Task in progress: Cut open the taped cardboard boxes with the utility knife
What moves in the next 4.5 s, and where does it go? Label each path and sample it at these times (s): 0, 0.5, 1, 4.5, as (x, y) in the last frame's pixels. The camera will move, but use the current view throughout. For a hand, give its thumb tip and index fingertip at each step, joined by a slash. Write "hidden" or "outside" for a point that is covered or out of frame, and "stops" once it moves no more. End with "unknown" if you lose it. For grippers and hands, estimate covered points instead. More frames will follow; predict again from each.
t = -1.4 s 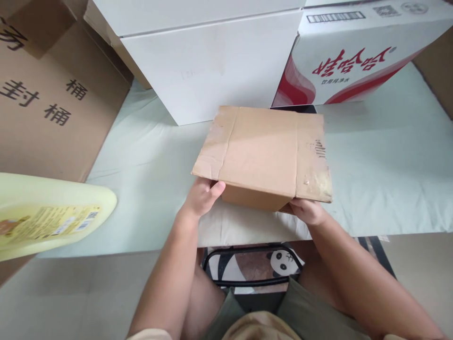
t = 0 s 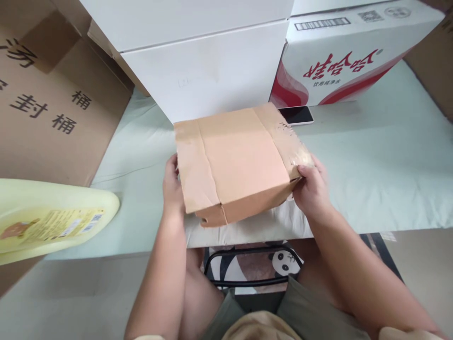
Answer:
small brown cardboard box: (239, 162) (228, 185) (208, 160) (392, 89)
right hand: (296, 165)/(292, 163) (292, 173)/(283, 171) (282, 164)/(289, 154) unknown

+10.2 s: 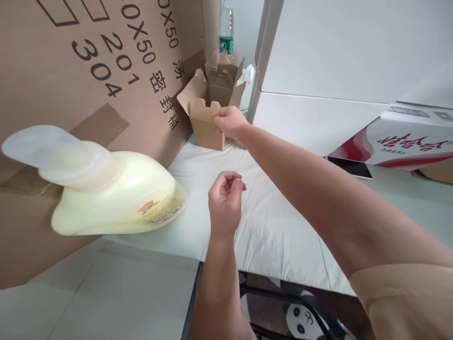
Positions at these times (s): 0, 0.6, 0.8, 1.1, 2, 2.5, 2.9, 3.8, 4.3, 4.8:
small brown cardboard box: (211, 111) (300, 213) (302, 211) (304, 218) (308, 220) (289, 211) (282, 182) (290, 219) (284, 224) (284, 222)
left hand: (239, 180)/(240, 182) (247, 182)/(248, 173) (283, 188)/(282, 179) (303, 188)/(291, 181) (295, 187)/(302, 183) (273, 181)/(280, 178) (250, 172)/(251, 173) (279, 183)/(267, 178) (292, 194)/(279, 172) (293, 193)/(280, 173)
right hand: (213, 119)/(211, 123) (388, 223)/(389, 231) (372, 232)/(398, 223) (374, 238)/(378, 218) (400, 245)/(374, 231) (384, 232)/(357, 209) (382, 238)/(352, 205) (379, 260)/(358, 234) (371, 241)/(347, 225) (336, 208)/(332, 207)

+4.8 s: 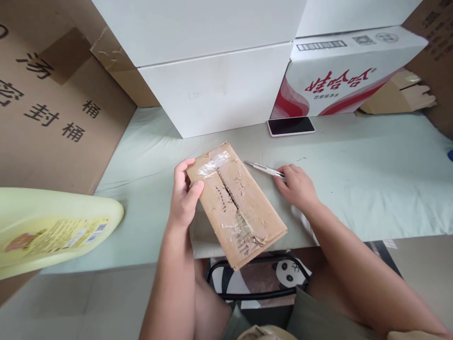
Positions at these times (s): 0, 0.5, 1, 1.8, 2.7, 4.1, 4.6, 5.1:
small brown cardboard box: (236, 204) (252, 204) (250, 205) (249, 206) (249, 206) (212, 203) (229, 173) (246, 155)
white utility knife: (268, 170) (288, 176) (260, 187) (260, 190) (258, 188) (280, 168) (280, 168) hidden
left hand: (202, 182)/(193, 162) (218, 181)/(210, 162) stops
right hand: (277, 176)/(276, 176) (297, 189)/(282, 182) (275, 198)/(255, 191) (278, 200)/(259, 195) (277, 201)/(256, 196) (267, 189)/(264, 200) (270, 200)/(262, 167) (264, 187)/(264, 181)

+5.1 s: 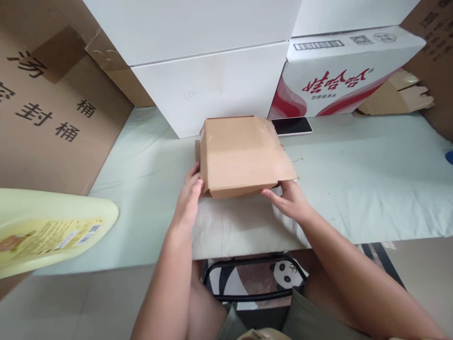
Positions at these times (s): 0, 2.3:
small brown cardboard box: (242, 156) (225, 186)
right hand: (260, 189)/(260, 182) (286, 167)/(286, 166)

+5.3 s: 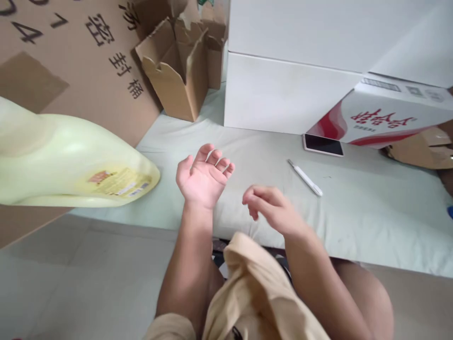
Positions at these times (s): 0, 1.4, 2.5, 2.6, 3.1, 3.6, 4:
small brown cardboard box with torn top: (175, 71) (296, 187) (284, 193) stops
left hand: (191, 149)/(208, 149) (249, 162)/(250, 141) (270, 165)/(271, 153) (269, 164)/(273, 154) (266, 162)/(270, 156) (270, 163)/(269, 152) (268, 163)/(272, 155)

